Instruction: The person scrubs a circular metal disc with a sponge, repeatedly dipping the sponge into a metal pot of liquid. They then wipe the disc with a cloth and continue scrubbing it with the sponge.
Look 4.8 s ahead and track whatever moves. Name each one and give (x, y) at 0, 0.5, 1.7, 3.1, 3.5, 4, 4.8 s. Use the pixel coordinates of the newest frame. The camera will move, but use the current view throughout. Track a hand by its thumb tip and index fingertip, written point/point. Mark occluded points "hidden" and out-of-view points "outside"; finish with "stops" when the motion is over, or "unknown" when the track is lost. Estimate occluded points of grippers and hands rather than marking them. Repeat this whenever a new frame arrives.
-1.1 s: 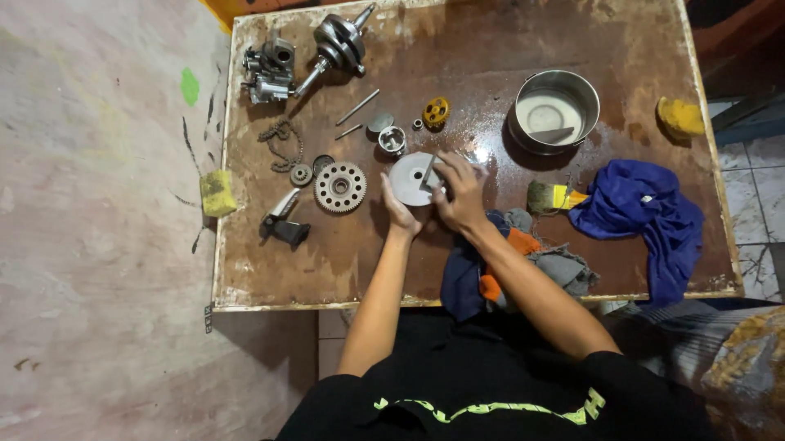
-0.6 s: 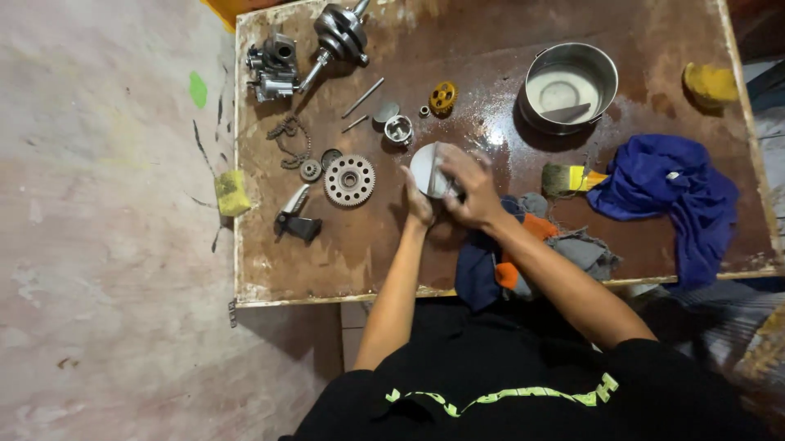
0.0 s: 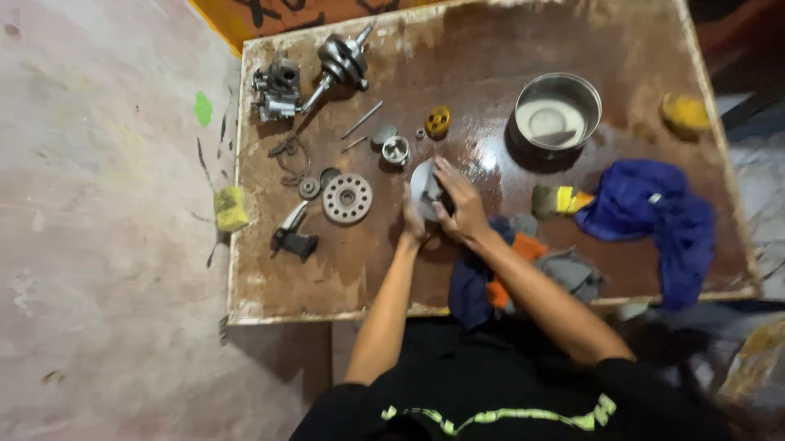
circular metal disc: (429, 190) (429, 204) (428, 198) (420, 199) (432, 205) (430, 201) (429, 197)
gray abrasive scrubbing pad: (444, 185) (425, 209) (542, 134) (422, 203) (444, 191) stops
left hand: (400, 196)/(426, 188) (408, 193)/(432, 183) (392, 187)/(433, 173) (389, 190)/(421, 167) (400, 186)/(426, 169) stops
right hand: (427, 217)/(427, 180) (417, 229)/(415, 198) (538, 147)/(547, 136) (429, 221)/(413, 191) (428, 208)/(425, 187) (428, 201)/(421, 181) (421, 213)/(425, 179)

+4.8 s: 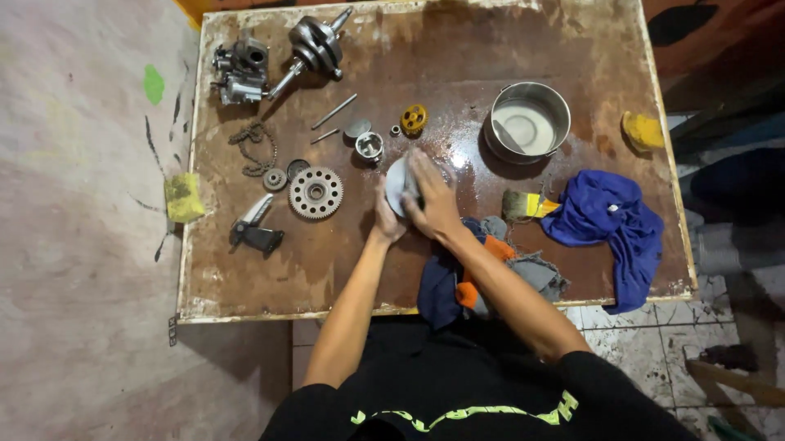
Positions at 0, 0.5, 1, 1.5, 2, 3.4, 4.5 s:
gray abrasive scrubbing pad: (423, 175) (413, 178) (398, 192) (403, 195) (400, 200) (411, 188) (397, 197)
right hand: (399, 204)/(405, 169) (399, 202)/(402, 170) (394, 217)/(389, 182) (397, 219)/(395, 174) (395, 221)/(393, 182) (405, 215)/(401, 172) (396, 221)/(390, 186)

